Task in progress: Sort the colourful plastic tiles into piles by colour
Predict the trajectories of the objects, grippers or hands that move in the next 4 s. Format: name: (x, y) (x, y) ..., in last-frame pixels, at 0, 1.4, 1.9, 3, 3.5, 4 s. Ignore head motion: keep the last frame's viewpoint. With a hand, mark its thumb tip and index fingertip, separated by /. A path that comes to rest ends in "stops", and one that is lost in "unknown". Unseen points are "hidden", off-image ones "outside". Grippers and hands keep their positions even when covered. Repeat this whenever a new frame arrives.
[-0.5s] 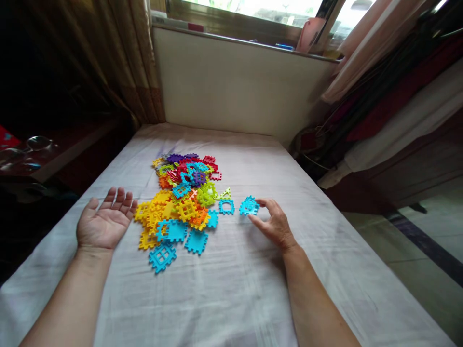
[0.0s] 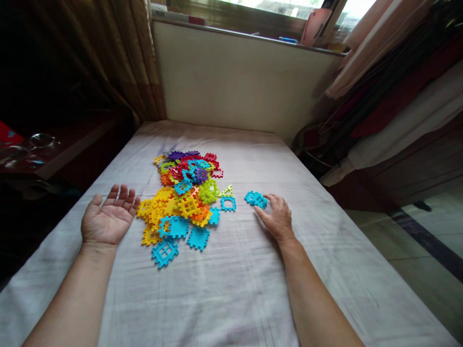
blue open-frame tile: (228, 204) (268, 202) (264, 202) (264, 202) hidden hidden
solid blue tile: (213, 217) (213, 217) (213, 217) (255, 195) (263, 195) (263, 196)
right hand: (257, 205)/(261, 196) (263, 200)/(263, 201) (255, 203)/(254, 201) (256, 200)/(261, 191) (263, 199)/(268, 193) (211, 237)/(212, 232)

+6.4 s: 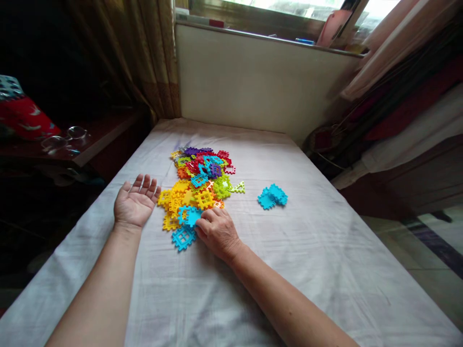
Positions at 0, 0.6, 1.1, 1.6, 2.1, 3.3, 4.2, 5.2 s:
solid blue square tile: (194, 217) (242, 205) (269, 200) (268, 201) (268, 201) hidden hidden hidden
blue four-pane window tile: (184, 237) (184, 237) (184, 237) (184, 237) (184, 237) (273, 199) (273, 199) hidden
blue open-frame tile: (185, 216) (185, 216) (185, 216) (185, 216) (185, 216) (185, 216) (185, 216) (276, 192)
right hand: (196, 226)/(199, 227) (252, 205)/(247, 207) (273, 208)/(273, 210) (255, 212)/(255, 215) (182, 250)/(194, 236) (265, 201)/(271, 198) (188, 223)/(188, 221) (262, 193)/(262, 191)

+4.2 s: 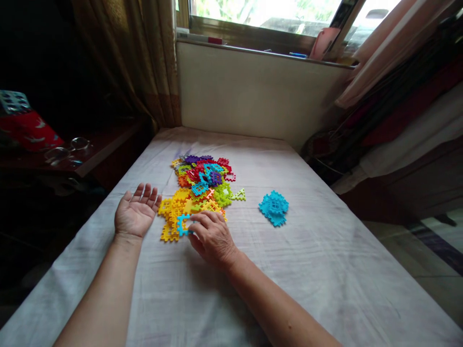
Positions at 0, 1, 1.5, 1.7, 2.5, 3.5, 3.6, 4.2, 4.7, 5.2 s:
blue open-frame tile: (186, 226) (277, 199) (285, 201) hidden hidden hidden hidden hidden hidden hidden
blue lattice tile: (200, 189) (200, 189) (200, 189) (198, 189) (184, 195) (271, 193) stops
right hand: (190, 233)/(189, 230) (263, 200)/(262, 198) (216, 189)/(217, 192) (204, 187)/(209, 191) (183, 198)/(194, 193) (268, 195)/(275, 190) (269, 196)/(275, 191) (220, 187)/(222, 172) (222, 196)/(220, 194) (207, 181)/(209, 173)

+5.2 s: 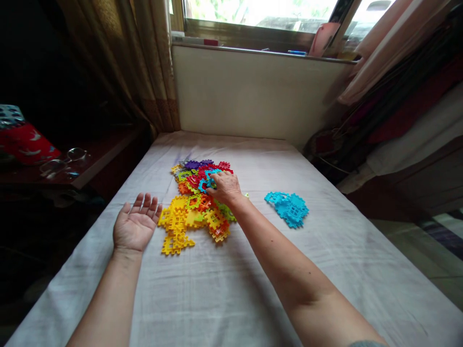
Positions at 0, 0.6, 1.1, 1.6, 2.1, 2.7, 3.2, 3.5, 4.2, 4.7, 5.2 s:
blue open-frame tile: (214, 176) (261, 183) (282, 195) hidden hidden hidden hidden hidden hidden hidden hidden
small blue cut-out tile: (222, 175) (222, 175) (222, 175) (222, 175) (220, 176) (249, 178) (284, 198) hidden hidden hidden hidden
small blue ring tile: (211, 181) (211, 181) (211, 181) (211, 181) (211, 181) (211, 181) (211, 181) (211, 181) (217, 177) (289, 195) hidden
right hand: (208, 187)/(210, 179) (266, 181)/(264, 177) (289, 190)/(288, 188) (260, 185)/(256, 183) (221, 182)/(219, 176) (256, 178)/(253, 176) (294, 194)/(290, 194) (270, 186)/(267, 186) (216, 183)/(216, 183) (289, 197)/(285, 198) (244, 194)/(243, 194)

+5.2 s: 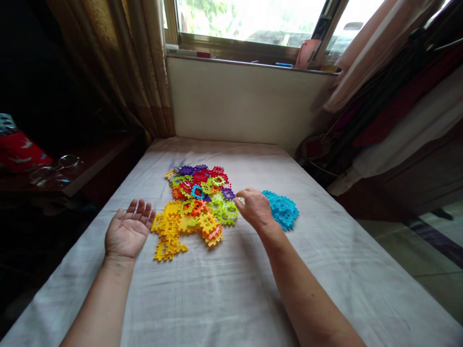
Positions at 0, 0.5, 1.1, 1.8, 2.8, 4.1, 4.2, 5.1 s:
blue open-frame tile: (198, 193) (196, 191) (273, 200) hidden hidden hidden hidden hidden
pile of blue tiles: (282, 209) (282, 209) (282, 209) (281, 189) (280, 175) stops
yellow four-pane window tile: (208, 224) (208, 224) (208, 224) (208, 224) (208, 224) (208, 224) (208, 224) (228, 238)
pile of mixed-colour tiles: (196, 208) (196, 208) (196, 208) (196, 208) (196, 208) (191, 222) (191, 222) (199, 217)
left hand: (123, 208)/(132, 201) (122, 208)/(132, 202) (123, 210)/(133, 202) (125, 211)/(134, 202) (125, 212)/(134, 202) (128, 207)/(137, 202) (132, 207)/(139, 202) (195, 255)/(183, 236)
right hand: (236, 198)/(236, 198) (194, 196)/(196, 197) (269, 203)/(272, 201) (264, 192)/(265, 185) (240, 173)/(242, 166) (191, 203)/(188, 203) (204, 199)/(200, 199) (229, 249)/(227, 232)

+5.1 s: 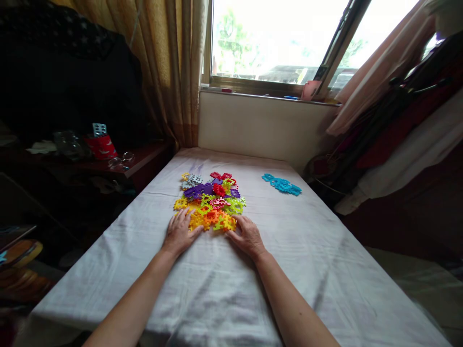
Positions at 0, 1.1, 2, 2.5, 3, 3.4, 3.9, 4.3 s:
yellow four-pane window tile: (229, 223) (256, 217) (255, 215) (255, 215) (255, 215) (257, 216) (260, 215) (267, 213)
left hand: (204, 227)/(196, 214) (194, 218)/(193, 212) (204, 237)/(202, 212) (223, 211)/(219, 198) (203, 211)/(204, 209) (188, 210)/(186, 203) (200, 204)/(199, 197) (197, 194)/(199, 193)
right hand: (229, 230)/(229, 217) (255, 220)/(259, 212) (224, 192)/(224, 188) (259, 198)/(257, 198) (255, 204)/(252, 204) (254, 221)/(253, 212) (258, 216)/(255, 209) (243, 217)/(239, 213)

